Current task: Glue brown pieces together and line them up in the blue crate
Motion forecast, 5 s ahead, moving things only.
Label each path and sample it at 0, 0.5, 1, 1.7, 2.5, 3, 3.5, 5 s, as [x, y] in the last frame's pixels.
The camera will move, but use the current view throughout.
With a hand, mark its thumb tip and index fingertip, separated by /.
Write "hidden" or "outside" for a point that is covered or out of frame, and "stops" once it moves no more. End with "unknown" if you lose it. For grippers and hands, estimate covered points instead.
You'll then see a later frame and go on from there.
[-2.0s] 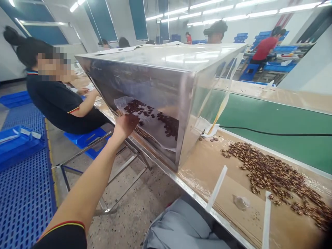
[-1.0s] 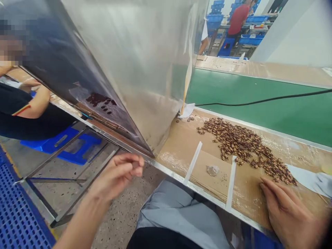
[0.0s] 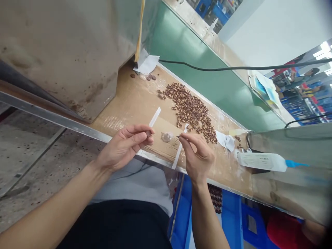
brown oval shell piece: [148, 133] [148, 134] [146, 134] [147, 133] [153, 139] [164, 148] [164, 149] [168, 149]
brown legged toy piece: [178, 136] [169, 136] [169, 136] [169, 133] [182, 134] [177, 148] [172, 148] [171, 149]
left hand: [148, 135]/[149, 128] [148, 136]/[150, 130] [148, 135]/[150, 130] [147, 134]/[149, 129] [153, 138]/[154, 134] [164, 147]/[164, 147] [164, 148]/[164, 147] [171, 148]/[167, 148]
right hand: [184, 138]/[181, 136] [177, 138]/[169, 135] [175, 139]/[168, 136] [177, 135]/[170, 133] [188, 139]/[186, 135] [181, 150]/[181, 146] [175, 150]/[176, 145] [176, 154]/[175, 150]

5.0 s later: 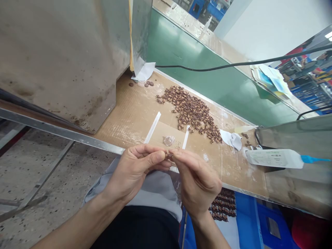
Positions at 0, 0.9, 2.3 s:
brown oval shell piece: [167, 155] [204, 148] [210, 193]
brown legged toy piece: [170, 155] [204, 148] [211, 194]
left hand: [170, 153]/[166, 153] [167, 149]/[170, 151] [200, 197]/[211, 199]
right hand: [176, 158]/[173, 156] [207, 154]/[204, 149] [219, 199]/[227, 200]

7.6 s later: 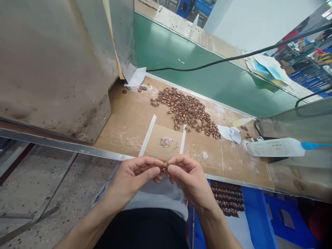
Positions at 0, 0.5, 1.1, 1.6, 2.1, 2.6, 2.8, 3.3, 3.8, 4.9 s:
brown oval shell piece: [161, 168] [166, 165] [154, 166] [143, 167] [154, 164] [150, 155] [146, 152] [155, 157] [161, 166] [149, 147]
brown legged toy piece: [165, 168] [168, 165] [186, 143] [144, 169] [155, 165] [165, 162] [194, 146] [173, 159] [164, 168] [170, 140]
left hand: [162, 169]/[164, 166] [166, 167]/[166, 160] [148, 147]/[151, 142] [138, 143]/[158, 141] [154, 165]/[155, 159] [150, 156]/[151, 150] [146, 152]/[147, 147] [156, 159]/[156, 152] [161, 170]/[161, 156] [149, 148]/[151, 143]
right hand: [167, 168]/[168, 166] [169, 164]/[169, 162] [192, 145]/[190, 142] [146, 170]/[143, 172] [161, 173]/[154, 171] [172, 168]/[167, 164] [196, 150]/[194, 146] [177, 161]/[177, 158] [167, 166]/[167, 165] [176, 141]/[170, 140]

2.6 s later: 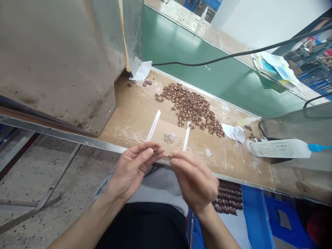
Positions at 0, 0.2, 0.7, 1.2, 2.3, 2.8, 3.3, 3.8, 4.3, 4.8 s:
brown oval shell piece: [155, 149] [151, 146] [160, 152] [166, 161] [154, 141] [153, 142] [153, 142] [153, 143] [162, 155] [164, 155]
brown legged toy piece: [170, 156] [198, 143] [178, 154] [169, 162] [175, 135] [171, 137] [173, 134] [175, 134] [173, 152] [170, 153]
left hand: [155, 150]/[155, 145] [151, 145]/[152, 141] [160, 153]/[161, 146] [166, 165]/[166, 150] [154, 142]/[156, 137] [154, 143]/[156, 138] [154, 143]/[156, 137] [154, 144]/[156, 139] [161, 154]/[162, 151] [164, 155]/[164, 153]
right hand: [177, 163]/[173, 158] [201, 146]/[199, 143] [181, 156]/[182, 153] [172, 160]/[171, 160] [181, 137]/[175, 136] [178, 138]/[170, 137] [179, 136]/[172, 135] [182, 137]/[175, 135] [178, 154]/[176, 150] [175, 155]/[173, 152]

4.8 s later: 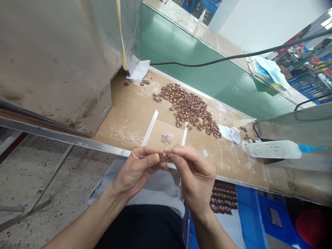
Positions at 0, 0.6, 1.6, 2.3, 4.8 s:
brown oval shell piece: [161, 157] [163, 157] [168, 156] [201, 143] hidden
brown legged toy piece: [168, 155] [166, 156] [169, 155] [201, 143] hidden
left hand: [161, 156]/[161, 154] [161, 157]/[159, 154] [168, 157]/[164, 155] [164, 152]/[161, 148] [164, 151]/[157, 145]
right hand: [173, 156]/[172, 153] [173, 157]/[170, 154] [176, 162]/[173, 158] [207, 146]/[201, 142] [260, 206]/[253, 207]

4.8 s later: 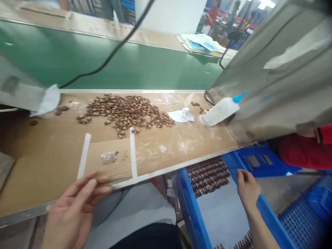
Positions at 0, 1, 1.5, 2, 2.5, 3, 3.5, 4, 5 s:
brown oval shell piece: hidden hidden hidden hidden outside [41, 203] [49, 197] [50, 196] [45, 199]
brown legged toy piece: hidden hidden hidden hidden [139, 140] [101, 157] [90, 166] [90, 166] [88, 163]

